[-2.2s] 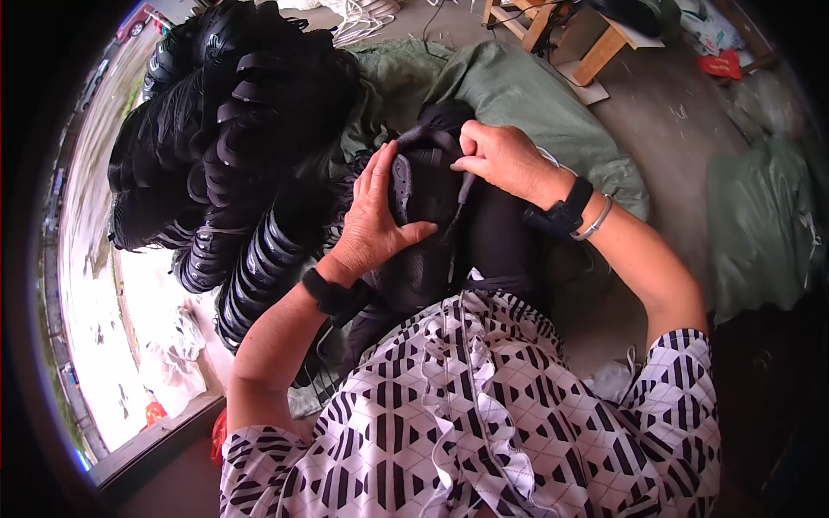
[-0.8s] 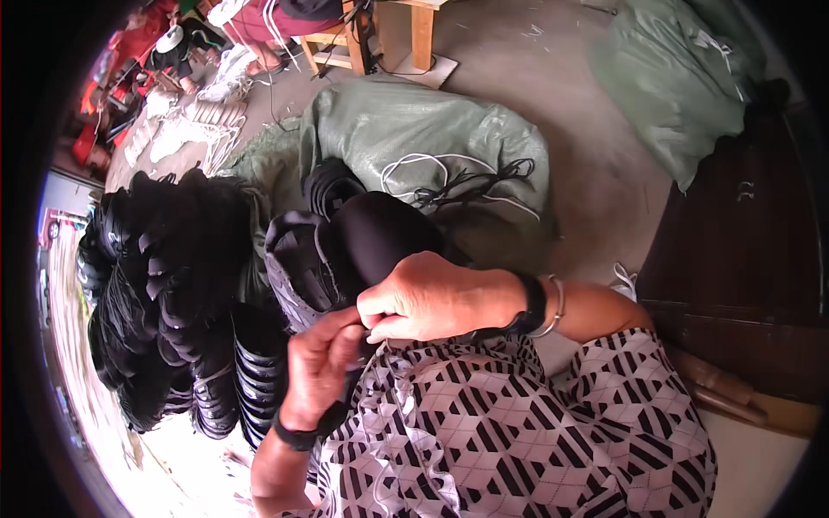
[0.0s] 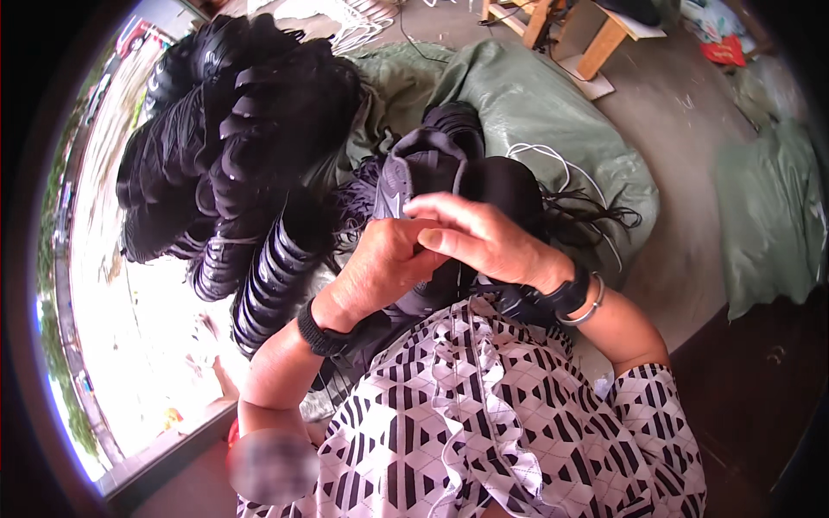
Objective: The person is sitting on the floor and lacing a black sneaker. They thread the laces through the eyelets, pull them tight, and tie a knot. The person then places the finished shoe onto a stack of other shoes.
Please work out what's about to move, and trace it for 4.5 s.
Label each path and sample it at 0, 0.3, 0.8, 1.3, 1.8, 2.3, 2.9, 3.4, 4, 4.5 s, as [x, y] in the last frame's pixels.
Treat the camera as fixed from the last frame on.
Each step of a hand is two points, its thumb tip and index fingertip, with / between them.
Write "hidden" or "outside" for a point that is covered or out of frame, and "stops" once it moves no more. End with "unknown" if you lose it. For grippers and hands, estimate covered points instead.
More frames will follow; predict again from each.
black sneaker: [420, 188] [420, 188] [427, 223] [435, 217] stops
dark flat shoelace: [417, 241] [462, 262] [451, 213] [456, 239] [457, 238] [450, 225] [453, 238] [441, 237] [462, 236] [441, 243]
left hand: [445, 253]/[441, 252] [402, 239]/[401, 239] [425, 242]/[403, 243] [426, 238]/[402, 241] [428, 237]/[405, 241] [429, 239]/[406, 242] [426, 239]/[405, 243] [425, 237]/[406, 236] [423, 246]/[409, 239] [424, 247]/[410, 240]
right hand: [435, 238]/[421, 215] [477, 239]/[475, 246] [458, 206]/[454, 211] [462, 237]/[466, 233] [460, 235]/[465, 234] [454, 225]/[457, 229] [458, 233]/[464, 234] [447, 234]/[450, 239] [458, 240]/[469, 241] [448, 239]/[455, 243]

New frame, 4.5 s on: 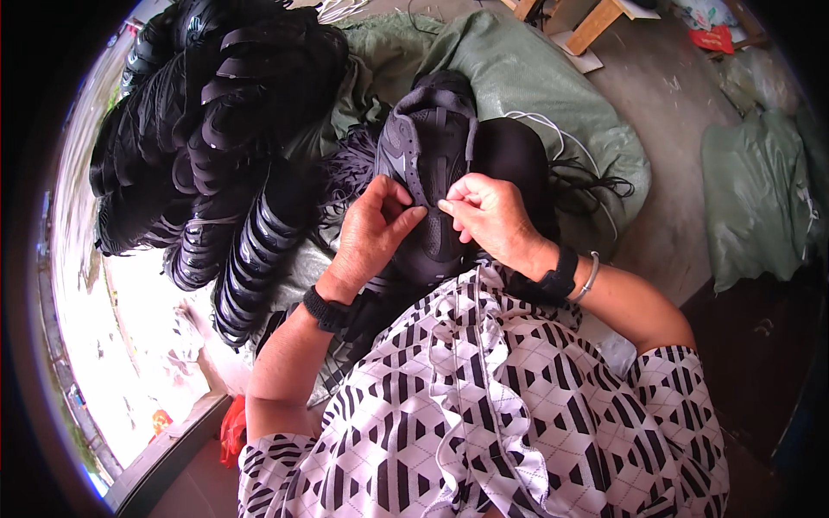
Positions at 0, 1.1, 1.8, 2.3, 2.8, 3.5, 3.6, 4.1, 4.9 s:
black sneaker: [427, 179] [424, 168] [416, 187] [416, 187] [416, 187] [416, 187] [416, 187] [416, 187] [425, 151]
dark flat shoelace: [437, 207] [463, 209] [424, 201] [437, 207] [441, 202] [463, 199] [477, 197] [467, 197] [456, 196]
left hand: [418, 212]/[403, 204] [422, 196]/[407, 209] [107, 288]/[110, 274] [99, 400]/[96, 406] [105, 411]/[107, 412] [187, 201]/[198, 205] [241, 169]/[257, 175] [407, 176]/[417, 188] [448, 186]/[433, 198]
right hand: [444, 203]/[452, 206] [474, 206]/[471, 197] [720, 129]/[708, 113] [782, 229]/[774, 219] [770, 282]/[769, 269] [624, 116]/[599, 127] [624, 98]/[595, 116] [594, 140]/[570, 97] [474, 185]/[476, 183]

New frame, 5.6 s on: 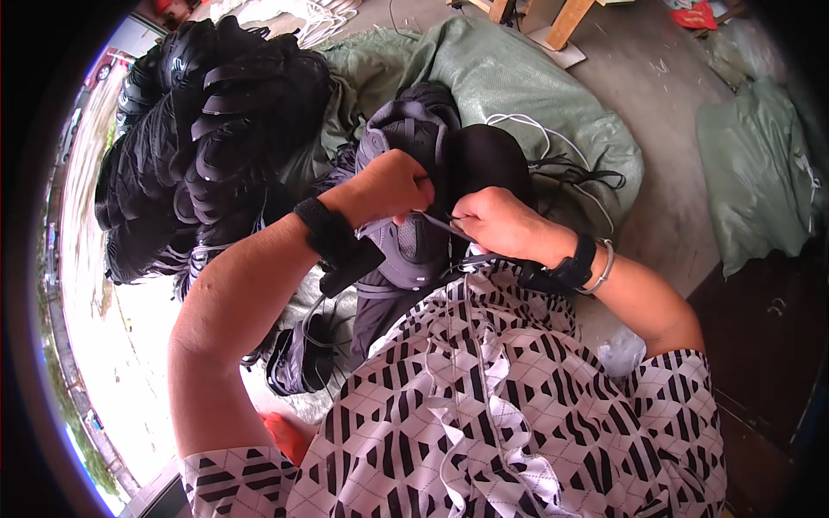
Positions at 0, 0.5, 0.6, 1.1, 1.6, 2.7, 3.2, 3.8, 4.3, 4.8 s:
black sneaker: [414, 194] [412, 198] [410, 198] [413, 197] [416, 197] [403, 174] [409, 181] [411, 192] [412, 187] [405, 183]
left hand: [423, 202]/[422, 205] [427, 201]/[428, 207] [427, 199]/[429, 205] [430, 202]/[429, 206] [428, 204]/[425, 201] [432, 217]/[425, 205] [427, 205]/[425, 206] [428, 201]/[427, 209] [428, 206]/[420, 204] [424, 221]/[427, 206]
right hand: [458, 220]/[458, 222] [457, 219]/[461, 223] [455, 220]/[458, 223] [453, 214]/[461, 216] [451, 213]/[462, 216] [443, 219]/[442, 228] [446, 214]/[449, 222] [454, 209]/[455, 221] [446, 214]/[448, 226] [437, 220]/[443, 234]

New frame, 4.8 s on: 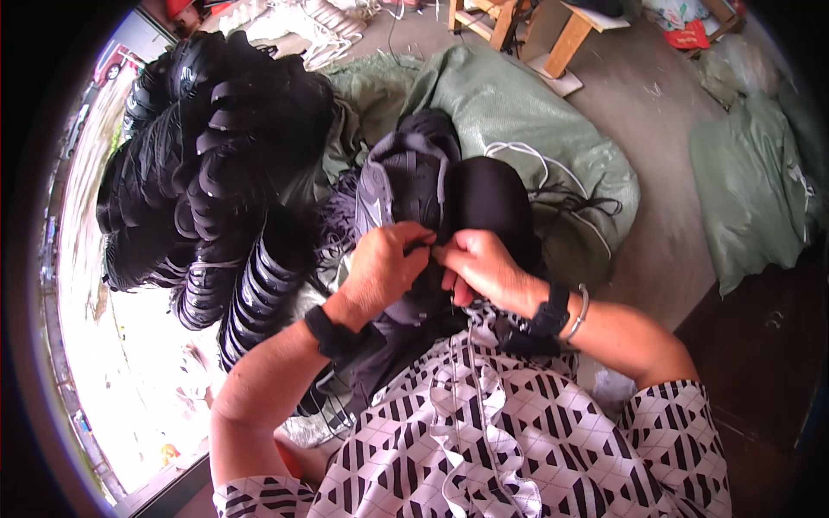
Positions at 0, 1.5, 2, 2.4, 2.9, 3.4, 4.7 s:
black sneaker: [407, 214] [409, 224] [408, 230] [411, 237] [402, 242] [412, 236] [401, 235]
dark flat shoelace: [431, 249] [437, 231] [410, 254] [441, 225] [406, 257] [460, 236] [413, 219]
left hand: [425, 252]/[428, 237] [434, 235]/[424, 232] [400, 198]/[405, 175] [433, 235]/[421, 233] [407, 178]/[401, 174] [388, 202]/[389, 194] [403, 253]/[400, 268]
right hand: [437, 252]/[443, 266] [446, 249]/[450, 237] [450, 254]/[462, 238] [454, 249]/[457, 235] [461, 245]/[457, 238] [529, 158]/[509, 167] [416, 221]/[419, 237]

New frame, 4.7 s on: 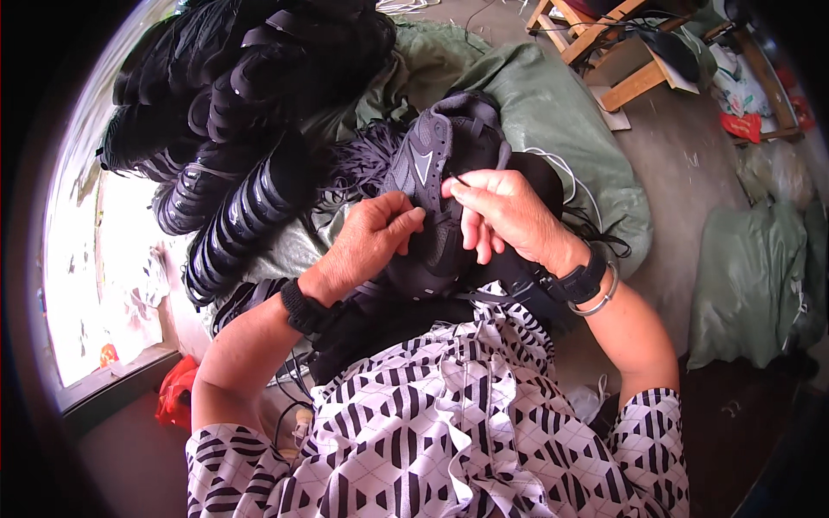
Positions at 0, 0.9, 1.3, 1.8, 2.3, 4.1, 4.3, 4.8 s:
black sneaker: [434, 194] [438, 200] [436, 195] [444, 207] [441, 243] [441, 243] [441, 243] [439, 198]
dark flat shoelace: [448, 184] [432, 177] [437, 213] [508, 106] [497, 108] [608, 189] [615, 208] [470, 212]
left hand: [424, 214]/[414, 230] [426, 217]/[419, 184] [427, 227]/[427, 204] [447, 196]/[456, 157] [503, 119]/[526, 143] [529, 193]/[527, 219] [529, 192]/[520, 213] [409, 227]/[407, 203]
right hand: [454, 185]/[446, 204] [435, 207]/[434, 215] [442, 213]/[440, 214] [539, 86]/[548, 76] [543, 95]/[512, 112] unknown

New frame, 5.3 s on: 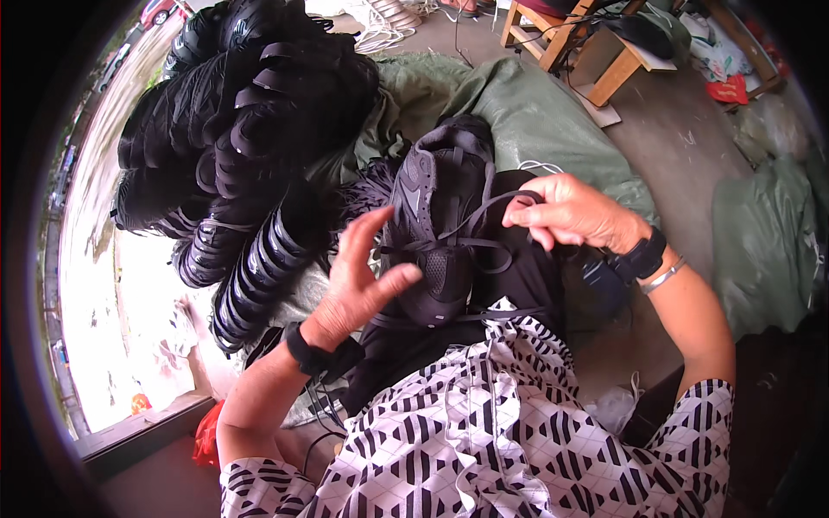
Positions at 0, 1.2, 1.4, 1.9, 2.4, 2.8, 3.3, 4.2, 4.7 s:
dark flat shoelace: [456, 236] [511, 189] [489, 167] [440, 224] [425, 246] [439, 234] [445, 236] [452, 243] [453, 243]
left hand: [419, 275]/[387, 208] [426, 272]/[415, 209] [455, 226]/[459, 206] [232, 150]/[239, 160] [144, 277]/[148, 278] [373, 197]/[386, 209] [378, 223]/[392, 219] [417, 239]/[416, 252] [425, 233]/[420, 246]
right hand: [516, 219]/[516, 226] [621, 19]/[588, 77] [583, 56]/[537, 102] [673, 156]/[664, 152] [723, 272]/[723, 280] [506, 227]/[501, 216] [481, 243]/[491, 243] [491, 241]/[486, 230] [482, 226]/[482, 227]

